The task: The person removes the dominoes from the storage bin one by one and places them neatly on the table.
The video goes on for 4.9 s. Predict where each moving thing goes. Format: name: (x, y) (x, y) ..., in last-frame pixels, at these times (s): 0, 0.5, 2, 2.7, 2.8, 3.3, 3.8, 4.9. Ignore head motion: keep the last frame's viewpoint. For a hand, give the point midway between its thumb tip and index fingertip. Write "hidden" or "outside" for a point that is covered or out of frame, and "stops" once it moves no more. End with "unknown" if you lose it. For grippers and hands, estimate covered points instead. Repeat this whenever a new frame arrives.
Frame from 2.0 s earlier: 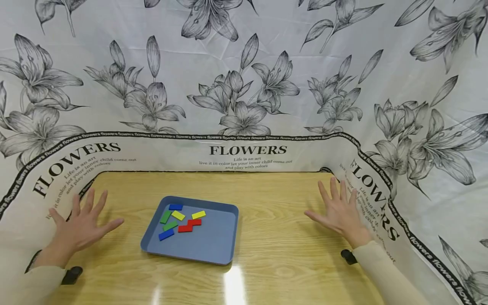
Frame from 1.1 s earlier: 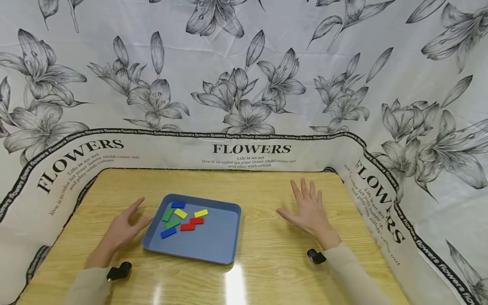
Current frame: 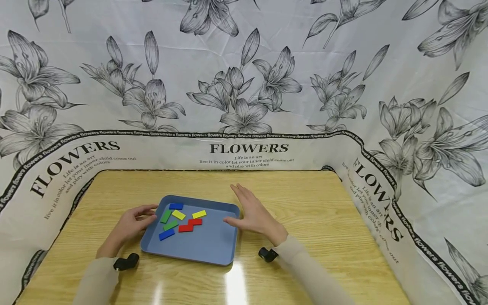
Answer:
red domino: (195, 222) (195, 222) (194, 221) (194, 222) (194, 221) (194, 222) (194, 223) (204, 204)
right hand: (235, 200) (216, 204) (204, 219) (205, 221) (205, 221) (205, 221) (205, 222) (215, 203)

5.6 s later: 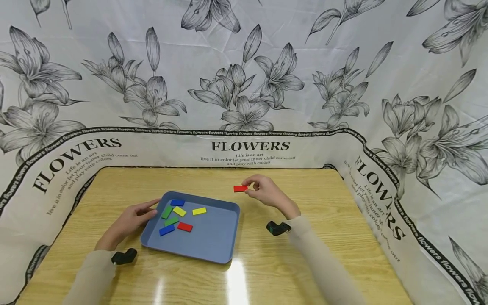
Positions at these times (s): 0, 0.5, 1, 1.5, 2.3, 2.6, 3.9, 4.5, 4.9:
red domino: (240, 188) (264, 193) (265, 203) stops
right hand: (251, 188) (275, 193) (275, 202) (273, 204) (273, 204) (272, 202) (209, 197) (202, 208) (205, 210)

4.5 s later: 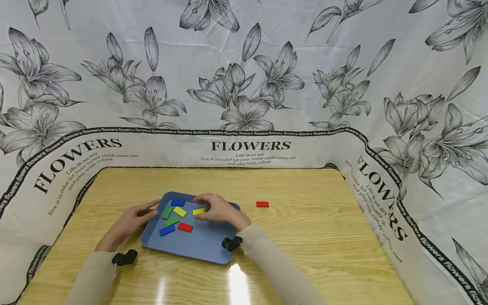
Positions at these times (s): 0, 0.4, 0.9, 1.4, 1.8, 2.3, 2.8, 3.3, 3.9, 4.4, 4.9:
yellow domino: (199, 211) (199, 211) (199, 211) (199, 214) (199, 215) (198, 218) (196, 220) (197, 218) (215, 203) (242, 197) (254, 203)
right hand: (202, 209) (205, 210) (205, 211) (207, 213) (209, 215) (208, 217) (207, 219) (208, 217) (226, 203) (252, 199) (265, 204)

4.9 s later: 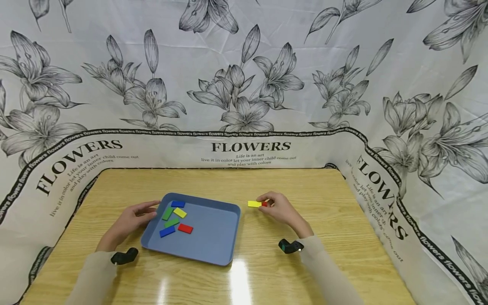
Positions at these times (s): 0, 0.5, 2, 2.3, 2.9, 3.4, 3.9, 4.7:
yellow domino: (255, 203) (266, 212) stops
right hand: (265, 204) (276, 212) (274, 212) (274, 213) (274, 213) (274, 212) (272, 197) (216, 192)

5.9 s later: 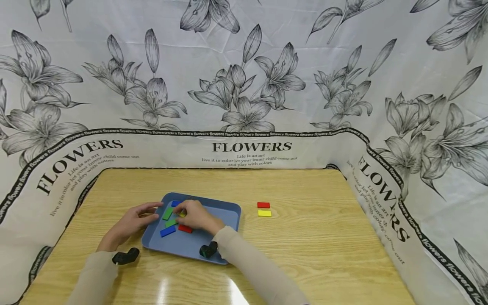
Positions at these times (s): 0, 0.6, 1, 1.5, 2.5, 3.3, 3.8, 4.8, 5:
green domino: (172, 223) (171, 222) (172, 222) (179, 214) (217, 195) (245, 198) (256, 211) (266, 221) (265, 222)
right hand: (183, 216) (183, 220) (184, 220) (191, 213) (227, 195) (255, 199) (266, 211) (276, 221) (276, 223)

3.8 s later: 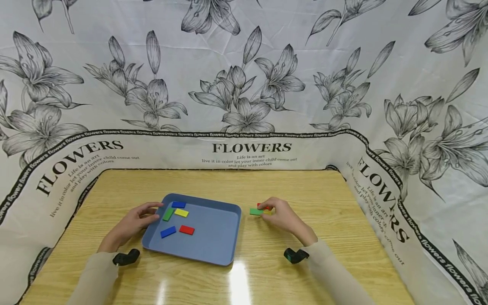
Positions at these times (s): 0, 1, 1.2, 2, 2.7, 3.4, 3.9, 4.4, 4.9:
green domino: (256, 212) (266, 222) stops
right hand: (266, 212) (276, 222) (276, 223) (276, 224) (276, 223) (276, 223) (276, 223) (277, 223) (276, 211)

